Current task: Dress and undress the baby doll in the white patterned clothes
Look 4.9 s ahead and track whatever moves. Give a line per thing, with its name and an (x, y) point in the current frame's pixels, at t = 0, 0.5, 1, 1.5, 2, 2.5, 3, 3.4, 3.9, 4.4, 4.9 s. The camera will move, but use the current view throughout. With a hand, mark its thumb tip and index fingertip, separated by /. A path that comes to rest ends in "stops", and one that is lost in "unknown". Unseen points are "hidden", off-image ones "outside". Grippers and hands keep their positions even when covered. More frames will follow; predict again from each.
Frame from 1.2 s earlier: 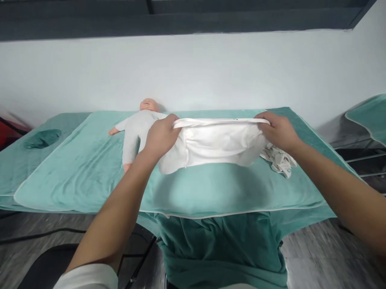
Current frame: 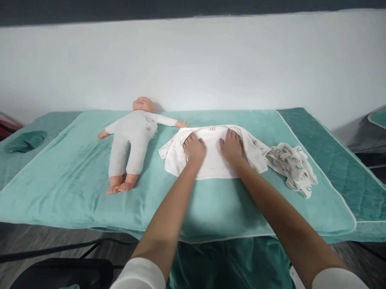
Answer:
left hand: (200, 139)/(194, 135) (199, 135)/(192, 134) (199, 136)/(194, 136) (213, 147)/(209, 142) (210, 147)/(210, 144) (207, 147)/(209, 143) stops
right hand: (222, 139)/(228, 129) (221, 138)/(227, 128) (221, 137)/(226, 131) (217, 141)/(214, 137) (219, 157)/(216, 149) (257, 141)/(262, 137) (267, 138)/(269, 131) (268, 136)/(268, 131) (254, 138)/(250, 133) (258, 138)/(255, 138) (251, 137)/(249, 134)

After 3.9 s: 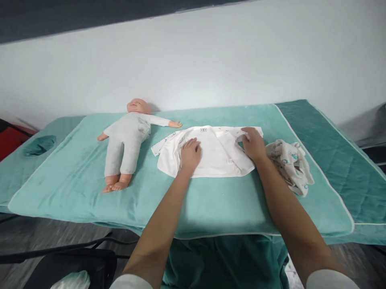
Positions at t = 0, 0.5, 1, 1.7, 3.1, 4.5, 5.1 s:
baby doll: (130, 134) (130, 134) (130, 134) (130, 134) (130, 134) (141, 131) (206, 141)
left hand: (198, 147)/(201, 143) (198, 147)/(201, 143) (197, 147)/(200, 143) (183, 147)/(186, 142) (151, 151)/(154, 146) (125, 130)/(130, 128) (192, 140)/(192, 134)
right hand: (246, 136)/(243, 131) (251, 136)/(249, 136) (241, 136)/(239, 132) (185, 142)/(183, 143) (179, 148)/(180, 139) (136, 104)/(149, 98) (202, 108)/(214, 97)

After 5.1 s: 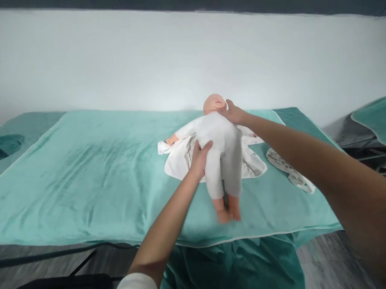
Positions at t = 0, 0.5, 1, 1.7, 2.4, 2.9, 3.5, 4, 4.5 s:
white patterned baby shirt: (212, 158) (212, 158) (206, 159) (202, 162) (202, 163) (202, 162) (212, 158) (227, 157) (212, 151)
baby doll: (219, 143) (220, 148) (220, 150) (226, 151) (226, 152) (226, 152) (224, 148) (216, 151) (217, 152)
left hand: (212, 141)/(208, 136) (200, 143)/(200, 141) (194, 148)/(194, 146) (176, 141)/(177, 144) (185, 141)/(186, 144) (179, 141)/(178, 141) (195, 139)/(195, 140) (199, 122)/(199, 123) (187, 147)/(186, 140)
right hand: (215, 110)/(224, 100) (208, 120)/(207, 112) (187, 138)/(190, 130) (191, 139)/(196, 134) (191, 141)/(197, 138) (224, 120)/(220, 121) (234, 130)/(237, 132) (224, 135)/(227, 126) (227, 137)/(229, 126)

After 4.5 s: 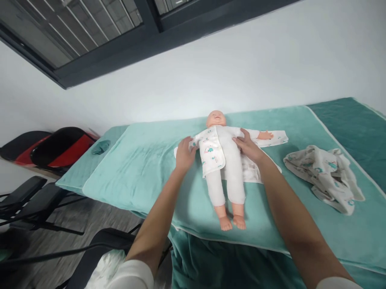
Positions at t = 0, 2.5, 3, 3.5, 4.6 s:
white patterned baby shirt: (222, 153) (240, 152) (241, 149) (219, 148) (217, 150)
baby doll: (222, 154) (217, 154) (212, 155) (217, 159) (217, 159)
left hand: (195, 149)/(195, 142) (235, 132)/(242, 127) (229, 135)/(235, 129) (216, 125)/(218, 124) (201, 177)/(204, 176)
right hand: (234, 140)/(241, 128) (257, 128)/(257, 131) (280, 114)/(268, 127) (239, 143)/(230, 134) (241, 167)/(242, 158)

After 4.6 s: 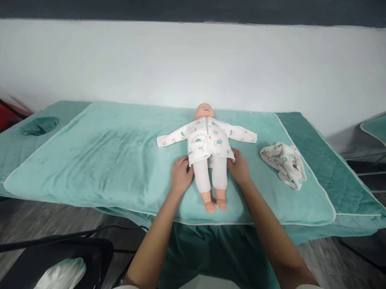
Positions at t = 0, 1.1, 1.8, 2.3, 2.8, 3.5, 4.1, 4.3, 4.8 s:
left hand: (191, 166)/(193, 165) (195, 135)/(196, 131) (188, 129)/(195, 129) (187, 129)/(195, 127) (188, 129)/(196, 129) (188, 131)/(194, 133) (192, 133)/(194, 131) (194, 135)/(194, 132) (195, 136)/(194, 133)
right hand: (228, 157)/(229, 149) (227, 138)/(226, 136) (230, 131)/(231, 128) (212, 118)/(211, 120) (210, 155)/(206, 144) (190, 146)/(182, 141) (225, 148)/(224, 148) (245, 147)/(247, 147) (236, 156)/(240, 149)

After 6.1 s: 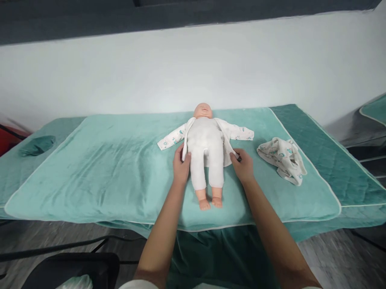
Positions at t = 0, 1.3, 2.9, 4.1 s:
white patterned baby pants: (283, 159) (285, 164) (203, 158) (196, 174)
left hand: (189, 152)/(184, 144) (188, 161)/(192, 154) (198, 147)/(186, 136) (192, 151)/(189, 141)
right hand: (232, 154)/(231, 153) (268, 152)/(260, 153) (191, 134)/(189, 123) (191, 139)/(193, 142)

